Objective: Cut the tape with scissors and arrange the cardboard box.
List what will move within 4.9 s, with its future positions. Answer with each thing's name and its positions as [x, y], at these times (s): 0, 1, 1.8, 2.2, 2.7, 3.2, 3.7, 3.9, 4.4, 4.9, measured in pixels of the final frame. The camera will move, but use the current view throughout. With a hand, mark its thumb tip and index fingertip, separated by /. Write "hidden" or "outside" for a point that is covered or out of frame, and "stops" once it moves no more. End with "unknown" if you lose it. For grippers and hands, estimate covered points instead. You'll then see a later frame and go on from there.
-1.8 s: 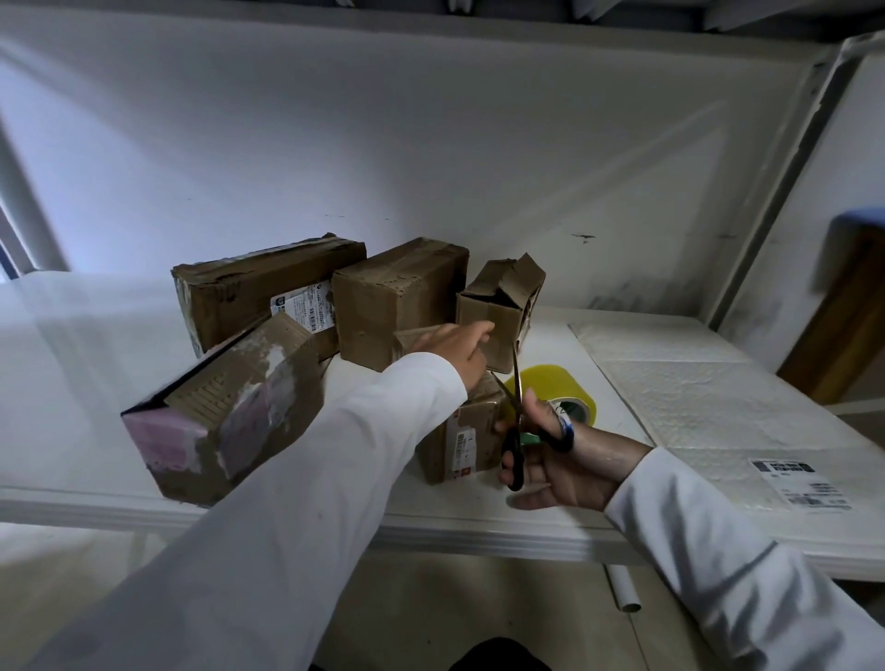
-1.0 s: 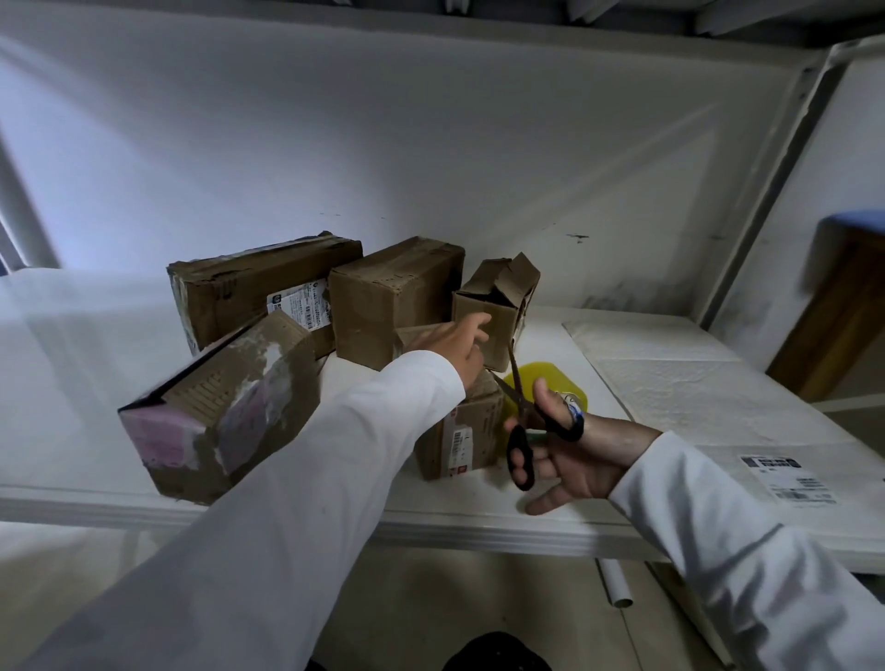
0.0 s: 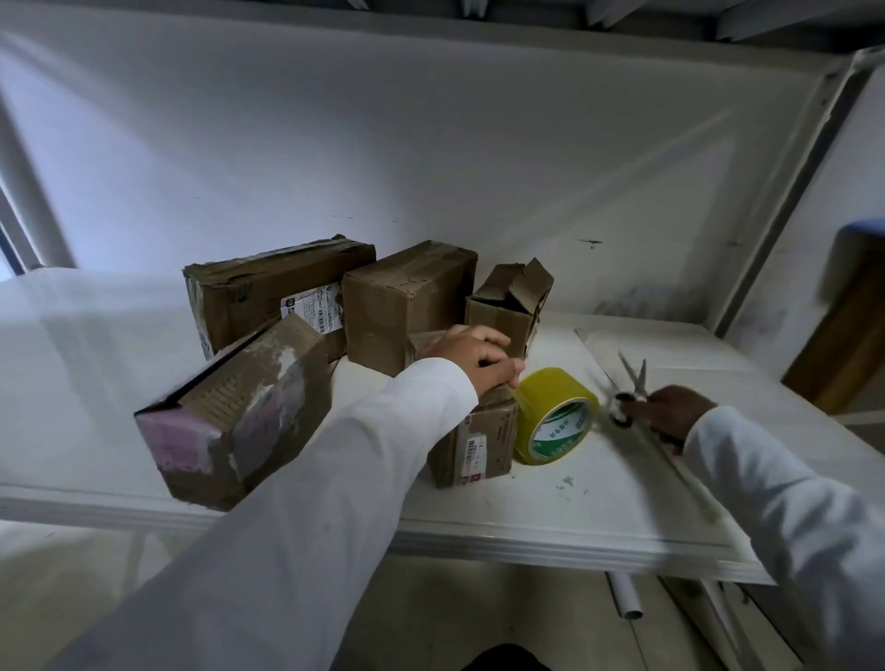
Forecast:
black-handled scissors: [640, 396] [619, 428] stops
roll of yellowish packing tape: [556, 415] [557, 418] [560, 420] [591, 422] [597, 433] [588, 432] [568, 425] [568, 427] [584, 428] [577, 425]
small closed cardboard box with red-and-white label: [470, 423] [470, 423] [470, 423] [475, 427] [451, 423] [438, 415] [443, 419] [440, 420] [482, 369] [442, 379]
left hand: [522, 360]/[519, 381] [527, 356]/[523, 375] [532, 389]/[515, 364] [526, 389]/[518, 352] [502, 399]/[440, 322] [423, 397]/[400, 376] [419, 356]/[379, 359] [437, 359]/[383, 341] [486, 406]/[420, 299] [440, 348]/[434, 303]
right hand: [614, 408]/[638, 424] [526, 387]/[514, 386] [533, 401]/[532, 390] [556, 382]/[551, 381] [548, 373]/[542, 375] [545, 369]/[541, 374] [539, 367]/[533, 372] [540, 365]/[533, 371] [563, 362]/[552, 367] [554, 364]/[544, 370]

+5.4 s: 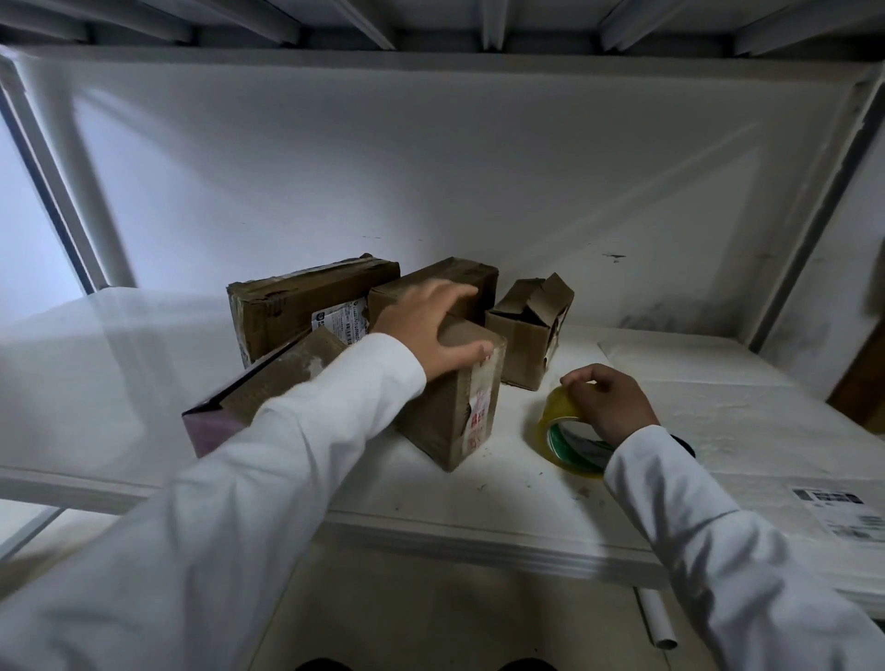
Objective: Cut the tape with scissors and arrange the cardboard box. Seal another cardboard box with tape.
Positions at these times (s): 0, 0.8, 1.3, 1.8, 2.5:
roll of yellowish packing tape: [578, 432] [577, 432] [581, 418] [560, 406] [509, 417]
small closed cardboard box with red-and-white label: [451, 394] [440, 400] [431, 402] [412, 414] [412, 414]
left hand: [490, 344]/[479, 290] [479, 317]/[431, 299] [427, 296]/[421, 290] [555, 338]/[548, 347] [447, 300]/[447, 317]
right hand: [568, 378]/[557, 388] [572, 376]/[561, 385] [584, 362]/[571, 367] [554, 329]/[549, 334] [492, 330]/[496, 365]

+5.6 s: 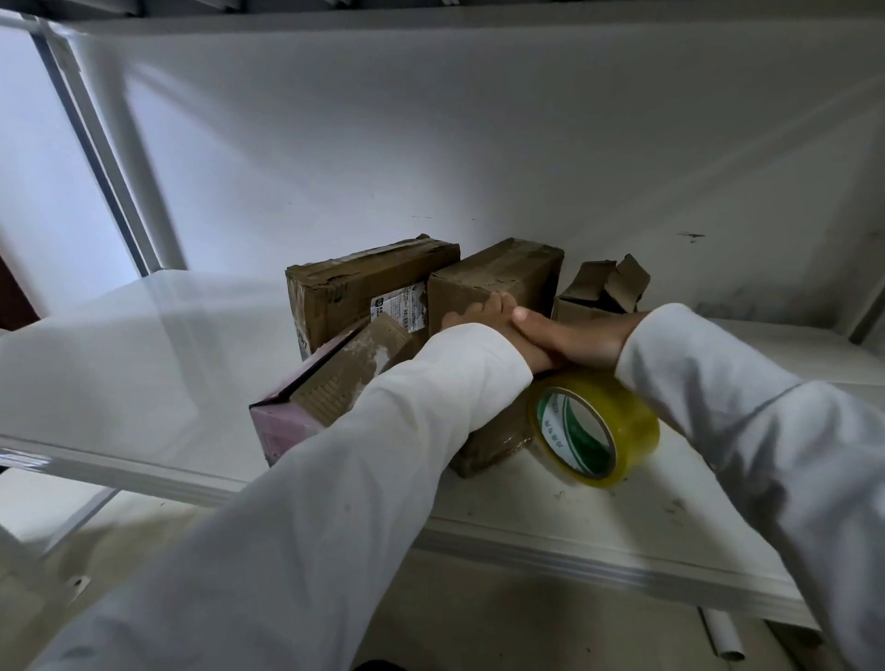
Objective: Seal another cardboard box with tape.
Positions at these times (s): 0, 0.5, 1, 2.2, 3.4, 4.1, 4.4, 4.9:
roll of yellowish packing tape: hidden hidden [588, 416] [588, 458] [553, 362] [661, 457] [657, 460] [649, 354]
small closed cardboard box with red-and-white label: [491, 415] [491, 415] [491, 415] [497, 402] [522, 449] [528, 447] stops
left hand: [538, 332]/[505, 304] [554, 351]/[504, 292] [562, 349]/[500, 291] [556, 353]/[508, 298] [476, 355]/[452, 364] [554, 364]/[534, 377] [584, 377]/[562, 362] [537, 360]/[494, 332]

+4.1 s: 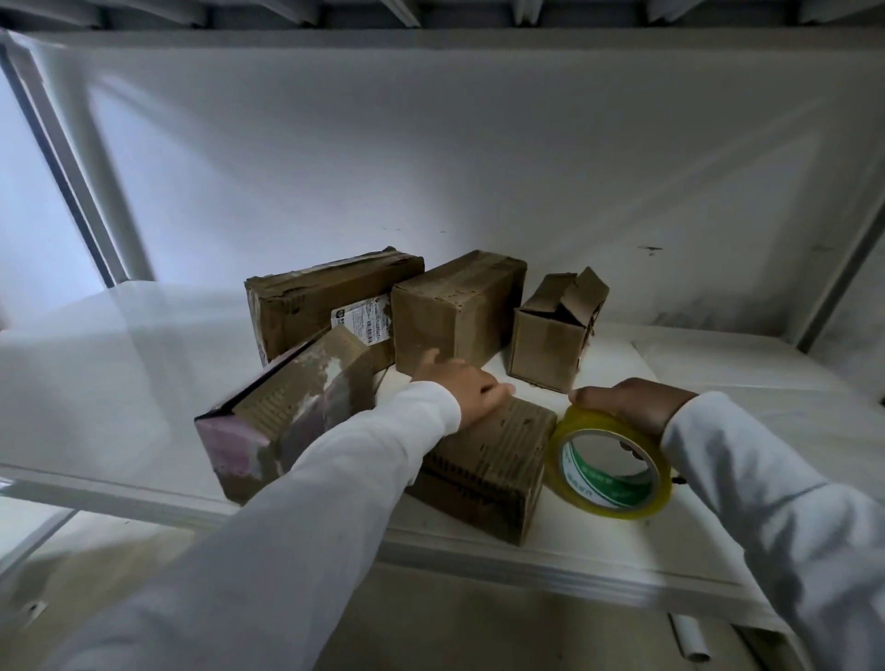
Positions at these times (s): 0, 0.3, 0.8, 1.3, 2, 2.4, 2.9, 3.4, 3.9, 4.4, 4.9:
roll of yellowish packing tape: [608, 463] [605, 467] [571, 367] [515, 278] [481, 299] [512, 331] [513, 408] [513, 415] [503, 456] [504, 453] [539, 391]
small closed cardboard box with red-and-white label: [481, 457] [488, 461] [485, 456] [464, 405] [459, 416] [449, 417] [437, 409] [435, 410] [447, 416] [443, 421] [472, 444]
left hand: [510, 375]/[494, 387] [538, 387]/[520, 372] [493, 370]/[455, 343] [440, 344]/[442, 358] [499, 393]/[437, 301] [494, 373]/[437, 317] [456, 406]/[433, 286] [479, 353]/[450, 307] [508, 380]/[446, 301] [504, 381]/[448, 311] [516, 368]/[457, 357]
right hand: [565, 386]/[583, 420] [568, 392]/[585, 423] [630, 337]/[566, 334] [534, 216]/[526, 210] [478, 224]/[489, 255] [496, 255]/[506, 300] [500, 359]/[509, 384] [508, 365]/[513, 392] [496, 395]/[505, 411] [483, 398]/[493, 418] [518, 368]/[521, 380]

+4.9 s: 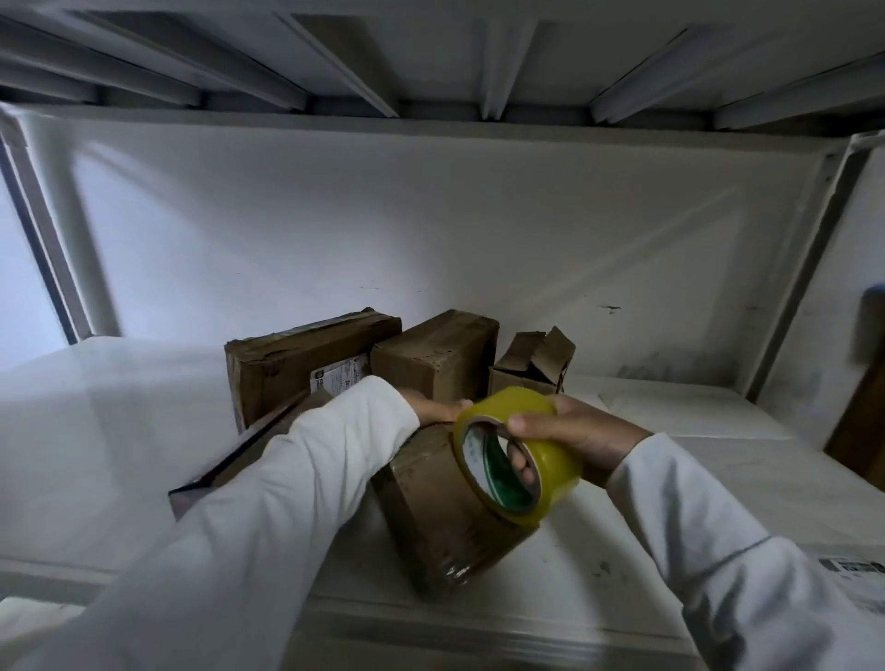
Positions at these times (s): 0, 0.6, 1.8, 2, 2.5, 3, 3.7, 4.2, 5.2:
roll of yellowish packing tape: [514, 457] [441, 424] [545, 566] [545, 563] [544, 562] [545, 557] [550, 434] [523, 390] [548, 496]
small closed cardboard box with red-and-white label: [451, 506] [432, 518] [434, 518] [435, 512] [436, 524] [430, 520] [470, 496] [511, 538] [449, 465]
left hand: [492, 429]/[435, 417] [392, 434]/[383, 429] [474, 453]/[470, 427] [439, 438]/[417, 420] [474, 450]/[456, 412] [488, 459]/[467, 422] [464, 425]/[455, 438] [564, 507]/[505, 425] [478, 445]/[460, 390]
right hand: [495, 436]/[498, 446] [434, 377]/[433, 405] [489, 498]/[513, 507] [490, 496]/[516, 509] [490, 488]/[516, 505] [493, 489]/[515, 501] [590, 436]/[544, 430] [511, 326]/[498, 358] [519, 438]/[522, 477]

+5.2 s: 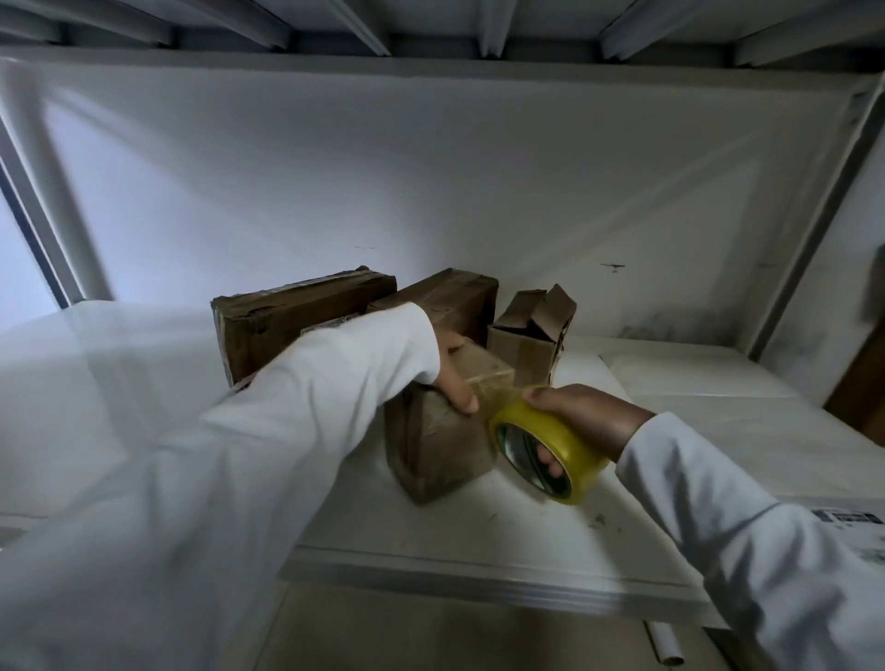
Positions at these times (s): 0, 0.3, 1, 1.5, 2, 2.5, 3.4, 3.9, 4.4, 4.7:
roll of yellowish packing tape: [546, 451] [535, 463] [526, 471] [524, 399] [451, 384] [458, 397] [542, 439] [576, 509] [559, 507] [564, 507]
small closed cardboard box with red-and-white label: [447, 422] [453, 436] [454, 441] [458, 461] [439, 471] [442, 473] [438, 474] [442, 474] [442, 480] [447, 483]
left hand: [476, 402]/[458, 348] [513, 356]/[477, 332] [518, 388]/[468, 318] [485, 368]/[441, 378] [407, 381]/[401, 383] [413, 375]/[385, 361] [426, 374]/[374, 373] [427, 378]/[371, 374] [512, 403]/[510, 411] [512, 400]/[487, 418]
right hand: [518, 394]/[520, 432] [516, 411]/[513, 446] [506, 420]/[506, 462] [498, 351]/[520, 387] [431, 311]/[440, 346] [424, 319]/[451, 344] [502, 366]/[523, 408] [524, 443]/[558, 477] [506, 437]/[528, 457] [511, 437]/[534, 460]

